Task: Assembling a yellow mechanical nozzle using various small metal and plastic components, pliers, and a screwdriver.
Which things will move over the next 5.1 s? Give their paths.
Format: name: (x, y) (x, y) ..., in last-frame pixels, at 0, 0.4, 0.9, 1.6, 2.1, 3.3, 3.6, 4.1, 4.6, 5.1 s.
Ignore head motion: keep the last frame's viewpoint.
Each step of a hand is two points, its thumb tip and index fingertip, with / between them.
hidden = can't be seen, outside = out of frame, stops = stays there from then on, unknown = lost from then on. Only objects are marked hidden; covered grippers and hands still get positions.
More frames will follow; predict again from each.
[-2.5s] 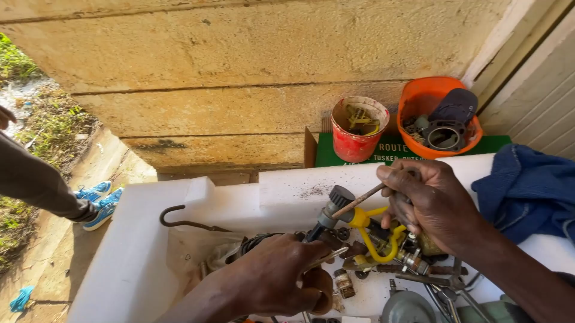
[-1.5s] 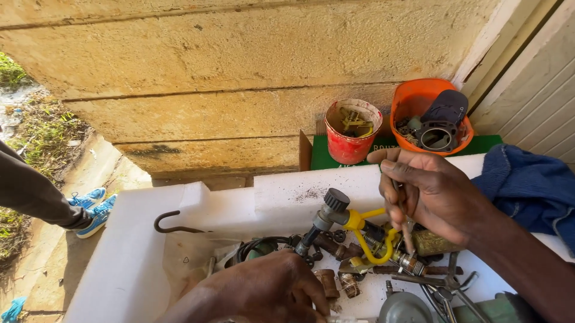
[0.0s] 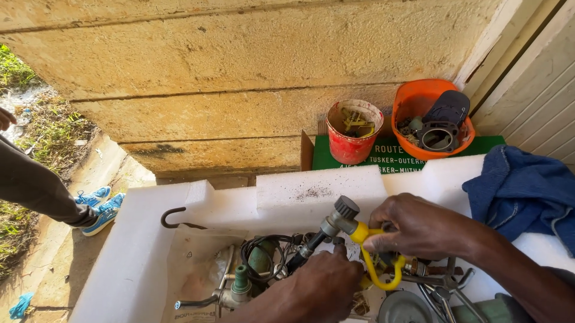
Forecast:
olive-yellow impact sprinkler head: (395, 265) (395, 265) (395, 265) (395, 265) (395, 265) (383, 247) (371, 252) (358, 240) (359, 239) (355, 248)
grey sprinkler with yellow loop and black tube: (345, 224) (364, 261) (357, 262) (359, 258) (380, 250) (299, 273) stops
rusty pipe with elbow: hidden hidden (332, 213) (322, 202) (296, 185) (316, 201) (307, 196) (318, 204) (297, 213) (301, 224)
left hand: (346, 292)/(355, 285) (353, 300)/(353, 300) (326, 212)/(332, 197) (322, 215)/(337, 179) (303, 201)/(304, 176) (330, 224)/(322, 190) (321, 214)/(313, 180) (324, 233)/(318, 212) (269, 233)/(294, 219) (329, 239)/(328, 212)
right hand: (366, 247)/(377, 249) (375, 301)/(395, 299) (345, 255)/(367, 268) (358, 261)/(368, 256) (375, 261)/(374, 243) (406, 233)/(396, 230) (385, 222)/(383, 229) (388, 231)/(389, 244) (396, 259)/(387, 245) (378, 236)/(383, 247)

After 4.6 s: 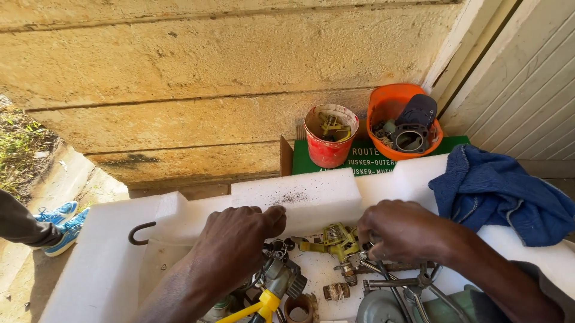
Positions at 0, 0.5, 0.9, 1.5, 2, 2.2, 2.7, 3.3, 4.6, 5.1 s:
olive-yellow impact sprinkler head: (336, 242) (337, 252) (325, 247) (285, 196) (318, 211) (320, 211) (320, 210) (316, 212) (287, 206) (291, 214)
rusty pipe with elbow: (274, 220) (280, 232) (286, 243) (298, 265) stops
left hand: (246, 242)/(272, 225) (307, 244)/(305, 217) (334, 267)/(340, 248) (274, 194)/(278, 192) (314, 230)/(322, 205) (313, 236)/(309, 216) (304, 220)/(312, 196) (293, 202)/(298, 211) (256, 191)/(279, 191) (261, 198)/(280, 204)
right hand: (374, 259)/(365, 246) (356, 238)/(360, 249) (341, 211)/(341, 224) (321, 250)/(310, 257) (330, 199)/(316, 200) (330, 199)/(317, 193) (332, 201)/(320, 182) (330, 208)/(325, 185) (328, 209)/(313, 219) (327, 209)/(315, 210)

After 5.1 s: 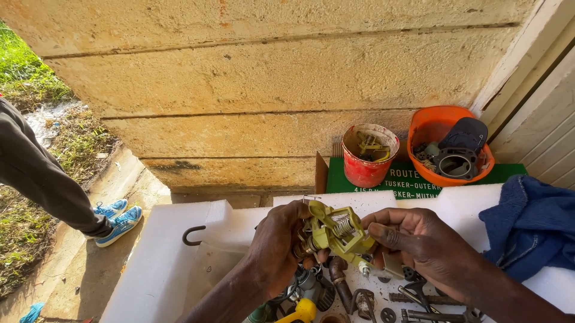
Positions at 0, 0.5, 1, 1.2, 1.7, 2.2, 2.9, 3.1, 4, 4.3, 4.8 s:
olive-yellow impact sprinkler head: (336, 231) (328, 219) (354, 240) (354, 231) (361, 228) (361, 228) (344, 204) (333, 200) (318, 201) stops
metal engine valve: hidden hidden hidden hidden hidden hidden hidden hidden (332, 284) (335, 299) (335, 299)
brass valve fitting: hidden hidden hidden hidden hidden hidden (396, 258) (396, 258) (396, 259) (395, 260) (396, 280)
left hand: (308, 213)/(326, 220) (302, 181)/(324, 207) (348, 216)/(340, 226) (340, 211)/(349, 224) (347, 233)/(346, 190) (344, 222)/(356, 216) (329, 220)/(317, 209) (320, 210)/(326, 205) (302, 192)/(312, 194) (300, 194)/(311, 195) (304, 191)/(318, 197)
right hand: (372, 230)/(358, 229) (358, 261)/(348, 233) (363, 244)/(351, 225) (368, 235)/(354, 219) (373, 227)/(367, 207) (375, 228)/(371, 206) (396, 220)/(393, 231) (403, 290)/(421, 274) (378, 285)/(364, 287) (413, 263)/(397, 249) (398, 301)/(399, 284)

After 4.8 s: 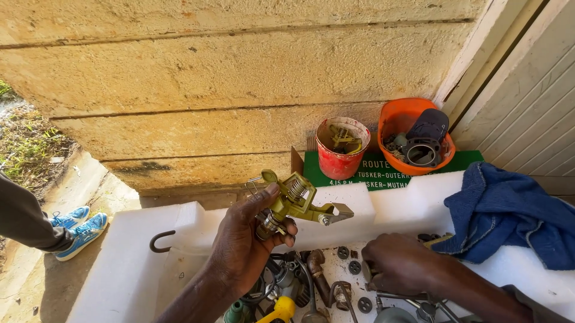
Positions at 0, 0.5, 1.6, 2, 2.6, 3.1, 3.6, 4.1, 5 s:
olive-yellow impact sprinkler head: (292, 199) (293, 200) (292, 196) (294, 197) (294, 198) (298, 207) (297, 220) (273, 201) (263, 188)
brass valve fitting: (369, 269) (330, 295) (325, 290) (325, 290) (325, 290) (325, 290) (325, 290) (325, 290) hidden
three-armed metal puller: (436, 298) (436, 298) (451, 285) (449, 291) (444, 304) (444, 304) (444, 304) hidden hidden
grey metal sprinkler part: hidden hidden hidden hidden hidden (347, 288) (356, 253) (352, 300) hidden
left hand: (274, 188)/(290, 193) (274, 188)/(288, 194) (275, 187)/(285, 192) (276, 186)/(283, 196) (275, 185)/(289, 193) (283, 195)/(298, 193) (295, 202)/(289, 215) (259, 183)/(275, 195) (248, 171)/(264, 188)
right hand: (372, 290)/(373, 273) (349, 281)/(337, 281) (374, 258)/(372, 265) (412, 285)/(401, 281) outside (356, 258)/(360, 270) (364, 223)/(362, 229) (344, 287)/(355, 299) (343, 294)/(348, 292)

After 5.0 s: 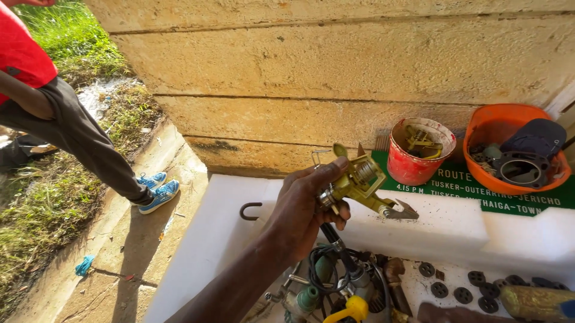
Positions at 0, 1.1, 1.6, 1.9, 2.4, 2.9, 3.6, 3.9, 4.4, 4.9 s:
olive-yellow impact sprinkler head: (358, 180) (376, 166) (324, 138) (321, 139) (315, 143) (331, 155) (411, 259) (407, 261) (402, 254) (413, 236)
grey sprinkler with yellow loop and black tube: (361, 285) (396, 279) (413, 279) (424, 269) (358, 278) (351, 287) (340, 303) stops
left hand: (346, 162)/(357, 180) (361, 151)/(372, 166) (302, 126)/(314, 135) (300, 126)/(314, 137) (296, 131)/(310, 142) (313, 140)/(325, 154) (416, 239)/(407, 254) (384, 230)/(373, 215) (350, 191)/(329, 204) (401, 239)/(394, 243)
right hand: (406, 304)/(411, 303) (387, 284)/(390, 276) (406, 266)/(402, 258) (423, 260)/(428, 255) (375, 296)/(368, 278) unknown

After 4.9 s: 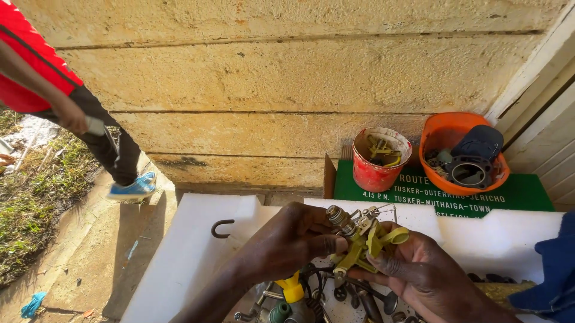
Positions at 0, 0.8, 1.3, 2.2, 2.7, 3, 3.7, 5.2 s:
olive-yellow impact sprinkler head: (363, 240) (348, 227) (313, 215) (316, 218) (313, 219) (313, 217) (324, 225) (332, 252)
brass valve fitting: hidden hidden hidden outside (382, 312) (382, 286) (337, 314) (337, 314)
bent metal socket wrench: hidden hidden hidden hidden (349, 295) (360, 312) (360, 312) (407, 220)
left hand: (350, 244)/(344, 248) (333, 213)/(338, 230) (307, 181)/(322, 195) (313, 186)/(319, 200) (311, 185)/(320, 200) (310, 186)/(317, 199) (316, 190)/(334, 192) (339, 214)/(348, 195)
right hand: (372, 257)/(353, 233) (380, 257)/(366, 253) (393, 295)/(403, 315) outside (397, 303)/(404, 313) (394, 275)/(412, 298) (381, 315)/(357, 283) (413, 225)/(394, 204)

